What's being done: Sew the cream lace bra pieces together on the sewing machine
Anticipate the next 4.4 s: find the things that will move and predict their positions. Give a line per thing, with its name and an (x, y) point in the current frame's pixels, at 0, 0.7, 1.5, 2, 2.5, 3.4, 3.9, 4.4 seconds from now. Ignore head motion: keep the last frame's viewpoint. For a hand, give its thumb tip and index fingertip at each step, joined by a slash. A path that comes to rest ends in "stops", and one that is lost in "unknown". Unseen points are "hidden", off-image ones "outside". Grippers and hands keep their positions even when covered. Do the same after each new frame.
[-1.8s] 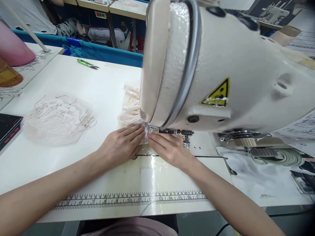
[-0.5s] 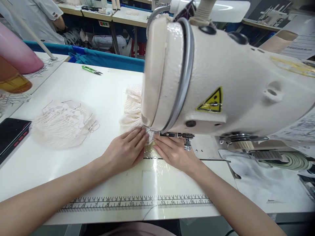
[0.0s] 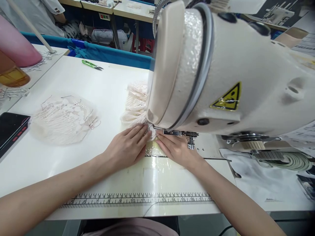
cream lace bra piece: (64, 119) (64, 119) (64, 119) (60, 116) (82, 124) (146, 158) (144, 153) (145, 154)
left hand: (147, 144)/(151, 134) (148, 144)/(153, 133) (148, 144)/(151, 128) (92, 119)/(85, 114) (98, 127)/(96, 135) (152, 148)/(158, 135) (151, 144)/(157, 134) (150, 144)/(155, 133)
right hand: (159, 143)/(157, 135) (155, 144)/(155, 134) (164, 141)/(156, 135) (161, 139)/(161, 137) (162, 138)/(160, 136) (168, 141)/(158, 141) stops

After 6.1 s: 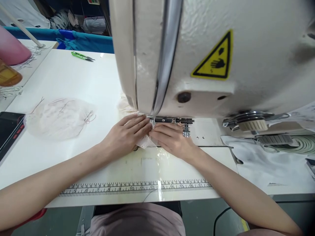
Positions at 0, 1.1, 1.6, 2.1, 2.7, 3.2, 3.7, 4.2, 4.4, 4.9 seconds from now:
cream lace bra piece: (143, 136) (145, 135) (142, 135) (141, 132) (144, 129) (144, 127) (144, 127) (144, 126) (145, 125) (141, 129)
left hand: (140, 134)/(152, 126) (142, 134)/(151, 124) (138, 131)/(151, 127) (138, 130)/(148, 125) (142, 132)/(146, 124) (143, 132)/(146, 123) (145, 131)/(147, 121) (144, 132)/(145, 131) (143, 132)/(144, 131) (140, 133)/(142, 128)
right hand: (158, 134)/(151, 136) (161, 131)/(153, 133) (157, 133)/(148, 133) (153, 134)/(149, 136) (157, 133)/(155, 134) (158, 131)/(153, 130) (161, 131)/(151, 127) (160, 130)/(153, 128) (159, 131)/(152, 129) (155, 135)/(151, 137)

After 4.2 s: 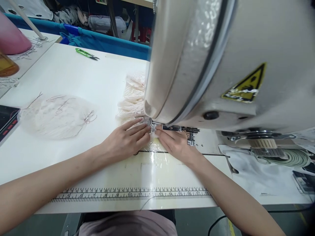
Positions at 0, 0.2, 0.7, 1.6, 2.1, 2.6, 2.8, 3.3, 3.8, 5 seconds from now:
cream lace bra piece: (147, 130) (147, 130) (144, 133) (144, 138) (143, 137) (143, 137) (143, 137) (145, 138) (145, 137) (139, 120)
left hand: (146, 136)/(148, 136) (146, 136)/(147, 135) (143, 138)/(145, 132) (144, 147)/(148, 140) (143, 146)/(153, 131) (142, 144)/(153, 130) (143, 144)/(152, 129) (142, 145)/(152, 130) (144, 144)/(155, 132) (142, 135)/(147, 129)
right hand: (162, 135)/(155, 133) (161, 136)/(154, 133) (157, 141)/(153, 142) (156, 149)/(151, 150) (151, 149)/(148, 150) (154, 147)/(149, 149) (156, 146)/(150, 148) (159, 142)/(154, 143) (163, 136)/(159, 136) (155, 142)/(152, 134)

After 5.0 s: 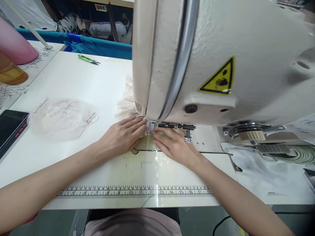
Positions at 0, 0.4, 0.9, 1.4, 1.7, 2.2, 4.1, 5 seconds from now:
cream lace bra piece: (138, 120) (137, 118) (136, 115) (133, 112) (131, 111) (131, 109) (131, 112) (131, 112)
cream lace bra piece: (63, 119) (63, 119) (63, 119) (63, 119) (63, 119) (63, 119) (24, 113) (141, 152)
left hand: (141, 134)/(146, 129) (141, 135)/(150, 127) (142, 134)/(150, 127) (143, 132)/(149, 125) (144, 133)/(152, 127) (144, 133)/(149, 125) (9, 82)/outside (149, 141)/(155, 129)
right hand: (155, 141)/(152, 133) (157, 138)/(153, 130) (157, 136)/(153, 126) (155, 137)/(153, 127) (155, 138)/(152, 128) (156, 138)/(151, 129) (161, 131)/(160, 134) (164, 133)/(155, 129)

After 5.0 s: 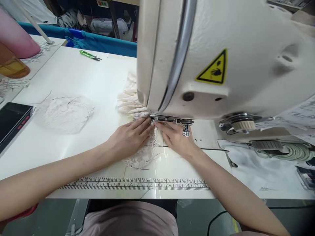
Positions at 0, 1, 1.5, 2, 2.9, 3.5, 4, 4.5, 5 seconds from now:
cream lace bra piece: (141, 146) (139, 143) (140, 136) (142, 132) (142, 127) (141, 127) (140, 127) (141, 128) (142, 129)
left hand: (149, 136)/(155, 125) (149, 134)/(155, 124) (133, 165)/(139, 163) (145, 141)/(147, 142) (145, 140)/(151, 135) (145, 141)/(151, 136) (139, 135)/(144, 133) (137, 135)/(148, 129) (145, 140)/(154, 128)
right hand: (164, 129)/(154, 125) (165, 128)/(154, 123) (163, 140)/(156, 145) (157, 144)/(154, 143) (157, 138)/(153, 138) (158, 137)/(152, 137) (152, 138)/(146, 137) (158, 133)/(150, 133) (158, 133)/(153, 131)

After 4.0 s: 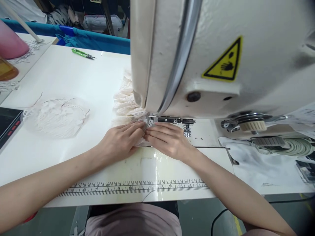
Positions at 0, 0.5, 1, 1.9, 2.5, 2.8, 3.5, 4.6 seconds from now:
left hand: (138, 137)/(143, 134) (136, 137)/(147, 130) (144, 141)/(153, 129) (142, 138)/(149, 131) (138, 135)/(146, 127) (137, 135)/(146, 126) (141, 136)/(147, 125) (139, 134)/(148, 128)
right hand: (152, 138)/(145, 138) (157, 134)/(149, 134) (158, 133)/(152, 132) (158, 130)/(152, 127) (154, 133)/(149, 135) (155, 133)/(150, 136) (159, 131)/(152, 130) (159, 131)/(149, 129)

